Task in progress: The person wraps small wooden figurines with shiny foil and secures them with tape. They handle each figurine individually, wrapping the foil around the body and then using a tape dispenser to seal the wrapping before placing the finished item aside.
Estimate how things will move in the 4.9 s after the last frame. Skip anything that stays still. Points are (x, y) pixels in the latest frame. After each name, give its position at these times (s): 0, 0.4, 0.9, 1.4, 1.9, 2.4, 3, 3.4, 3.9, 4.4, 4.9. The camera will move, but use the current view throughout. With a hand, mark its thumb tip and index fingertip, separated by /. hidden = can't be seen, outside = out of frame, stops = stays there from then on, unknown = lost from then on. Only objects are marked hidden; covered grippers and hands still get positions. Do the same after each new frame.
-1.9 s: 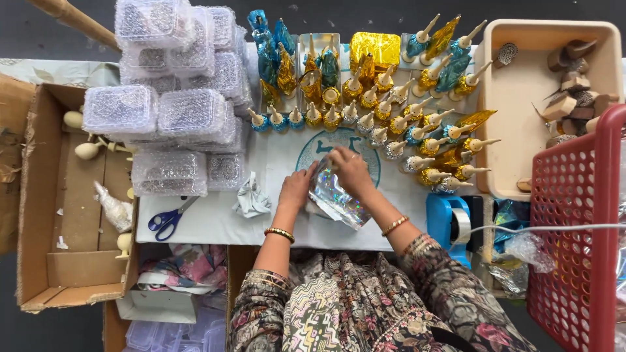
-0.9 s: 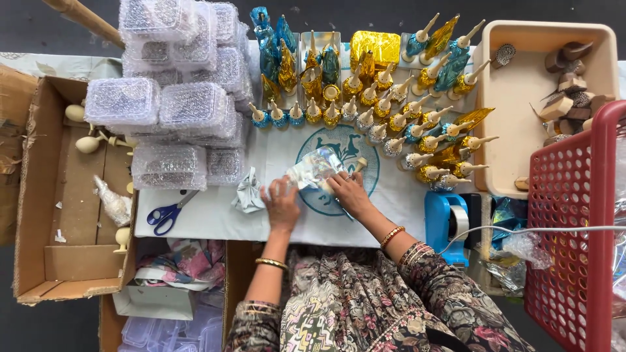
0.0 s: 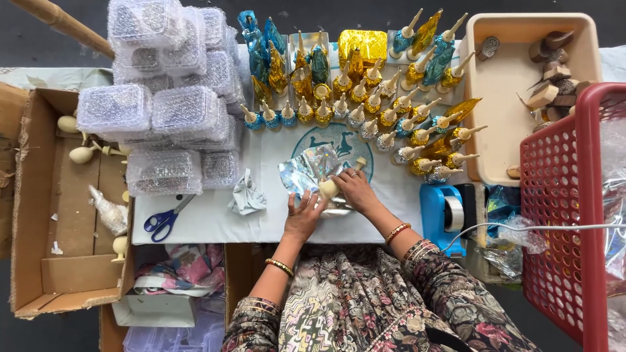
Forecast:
blue and silver foil sheet: (310, 173) (326, 175) (328, 173) (328, 175) (327, 175) (317, 173) (320, 171) (321, 172) (319, 171) (314, 171) (312, 171)
left hand: (311, 210)/(326, 196) (324, 219)/(328, 212) (316, 213)/(320, 207) (308, 203)/(307, 196) (297, 182)/(304, 182) (286, 185)/(287, 178) (334, 215)/(339, 183) (323, 188)/(318, 184) (325, 189)/(321, 178) (331, 197)/(338, 184) (328, 193)/(332, 185)
right hand: (338, 192)/(332, 177) (344, 192)/(336, 177) (363, 194)/(345, 175) (347, 197)/(344, 182) (349, 192)/(343, 181) (349, 194)/(342, 181) (349, 192)/(340, 183) (345, 198)/(340, 182) (342, 190)/(340, 182) (341, 193)/(341, 167) (336, 195)/(331, 177)

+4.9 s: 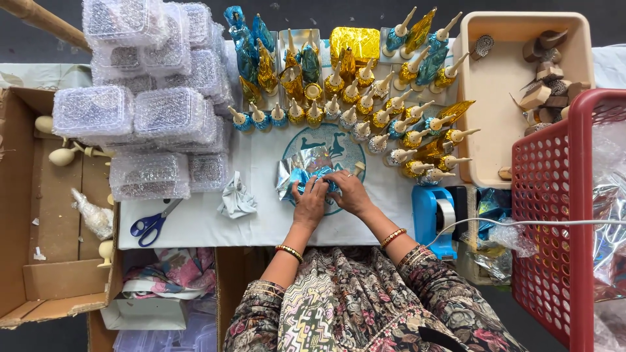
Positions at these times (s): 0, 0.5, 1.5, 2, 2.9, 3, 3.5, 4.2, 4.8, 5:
blue and silver foil sheet: (305, 171) (306, 170) (301, 179) (307, 175) (315, 181) (316, 180) (322, 184) (325, 185) (319, 185) (320, 184)
left hand: (322, 193)/(326, 185) (320, 200)/(319, 181) (314, 202)/(321, 188) (313, 195)/(322, 182) (312, 192)/(320, 173) (317, 194)/(320, 165) (318, 192)/(321, 181) (317, 190)/(321, 182) (316, 188)/(316, 184) (314, 185)/(316, 183)
right hand: (329, 195)/(324, 178) (328, 197)/(324, 183) (318, 176)/(309, 152) (324, 170)/(323, 167) (329, 181)/(328, 179) (331, 181)/(327, 179) (330, 189)/(328, 183) (326, 196)/(328, 183) (327, 188)/(324, 183) (329, 186)/(325, 182)

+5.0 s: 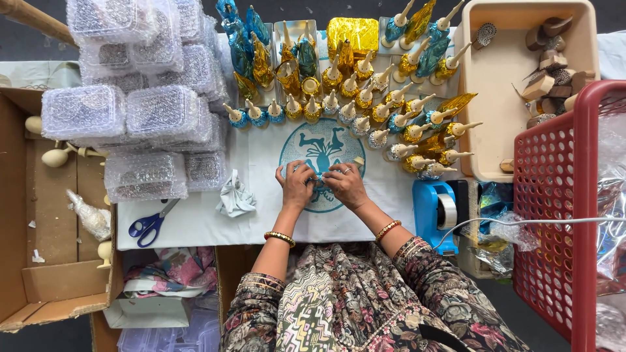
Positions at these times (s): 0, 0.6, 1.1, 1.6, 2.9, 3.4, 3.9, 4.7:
left hand: (313, 182)/(315, 180) (315, 180)/(316, 180) (315, 182)/(317, 177) (317, 181)/(314, 171) (320, 196)/(285, 162) (289, 165)/(272, 158) (311, 178)/(297, 162) (313, 176)/(308, 168)
right hand: (328, 183)/(324, 179) (327, 182)/(325, 182) (324, 194)/(324, 175) (321, 184)/(318, 167) (326, 194)/(329, 173) (328, 192)/(331, 171) (324, 197)/(326, 174) (323, 189)/(327, 168)

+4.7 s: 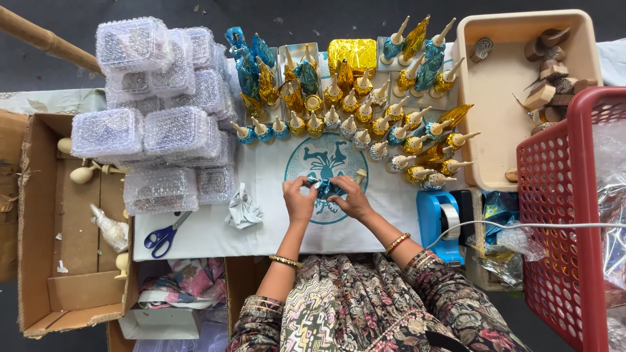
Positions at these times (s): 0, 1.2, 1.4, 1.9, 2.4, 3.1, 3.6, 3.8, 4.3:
left hand: (317, 189)/(312, 181) (315, 189)/(323, 173) (317, 191)/(322, 174) (316, 193)/(323, 173) (308, 188)/(324, 172) (310, 192)/(317, 169) (321, 190)/(317, 179) (318, 192)/(313, 182) (325, 200)/(327, 185)
right hand: (326, 201)/(329, 181) (326, 199)/(321, 178) (325, 201)/(319, 180) (326, 199)/(320, 178) (328, 200)/(323, 178) (327, 198)/(322, 175) (326, 197)/(326, 180) (333, 194)/(327, 174) (337, 193)/(332, 173)

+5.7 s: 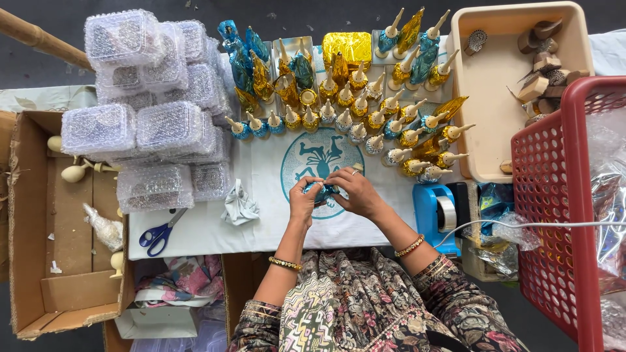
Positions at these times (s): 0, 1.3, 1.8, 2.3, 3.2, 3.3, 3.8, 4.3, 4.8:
blue and silver foil sheet: (322, 192) (324, 176) (327, 174) (321, 171) (327, 174) (330, 171) (333, 171) (342, 169) (342, 171)
egg-shaped wooden figurine: (324, 193) (326, 180) (329, 180) (323, 176) (328, 179) (330, 176) (333, 176) (341, 174) (342, 175)
left hand: (321, 183)/(321, 182) (329, 190)/(320, 172) (332, 190)/(325, 175) (327, 183)/(314, 173) (323, 181)/(320, 178) (322, 183)/(322, 175) (330, 180)/(324, 176) (339, 184)/(335, 179) (338, 182)/(335, 173)
right hand: (333, 196)/(327, 183) (333, 187)/(333, 170) (337, 180)/(339, 178) (333, 184)/(332, 176) (332, 188)/(332, 177) (333, 185)/(334, 176) (334, 183)/(334, 176) (339, 182)/(340, 171) (340, 184)/(339, 176)

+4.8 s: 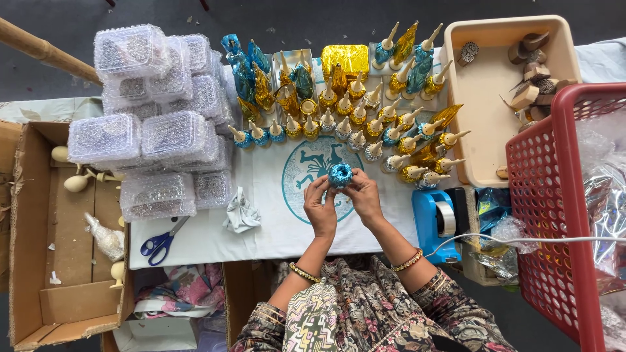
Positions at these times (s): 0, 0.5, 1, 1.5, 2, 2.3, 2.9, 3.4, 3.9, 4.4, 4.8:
blue and silver foil sheet: (339, 176) (337, 181) (336, 182) (344, 179) (362, 178) (374, 189) (375, 191) (377, 193) stops
egg-shaped wooden figurine: (339, 180) (337, 185) (336, 186) (344, 185) (361, 183) (372, 194) (373, 197) (375, 199) stops
left hand: (336, 187)/(333, 178) (332, 190)/(332, 186) (335, 193)/(332, 188) (339, 196)/(334, 195) (356, 192)/(351, 191) (364, 203)/(360, 200) (367, 206)/(363, 203) stops
right hand: (337, 189)/(336, 181) (340, 192)/(336, 184) (340, 190)/(340, 183) (355, 200)/(359, 188) (408, 291)/(402, 286) (431, 249)/(435, 248) (436, 250)/(435, 255) (429, 259)/(431, 258) (431, 260)/(429, 261) (426, 260)/(426, 259) (423, 261)/(433, 261)

